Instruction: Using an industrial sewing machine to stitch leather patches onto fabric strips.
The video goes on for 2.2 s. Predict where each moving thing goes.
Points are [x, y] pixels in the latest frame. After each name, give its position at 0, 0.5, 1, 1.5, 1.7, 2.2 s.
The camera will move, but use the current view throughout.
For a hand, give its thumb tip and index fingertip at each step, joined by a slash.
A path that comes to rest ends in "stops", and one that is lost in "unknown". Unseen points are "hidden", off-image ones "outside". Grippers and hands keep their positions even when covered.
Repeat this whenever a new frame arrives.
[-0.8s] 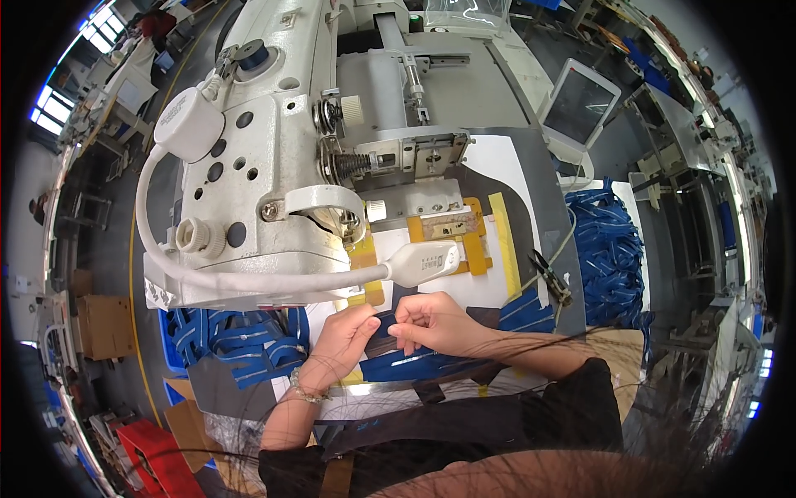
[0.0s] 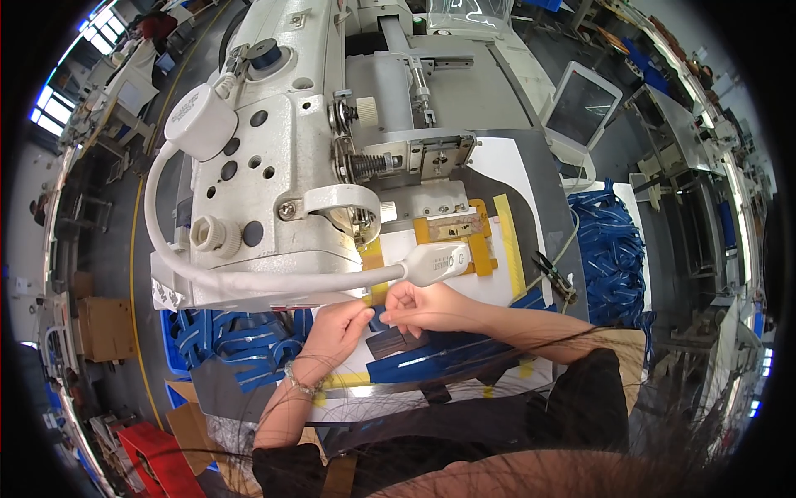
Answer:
left hand: [371, 315]/[359, 320] [373, 335]/[365, 306] [386, 337]/[374, 300] [384, 338]/[367, 304] [379, 342]/[363, 306] [365, 344]/[350, 306]
right hand: [381, 317]/[393, 319] [378, 284]/[371, 285] [369, 280]/[379, 283] [403, 308]/[380, 294] [399, 315]/[381, 301] [597, 212]/[599, 198]

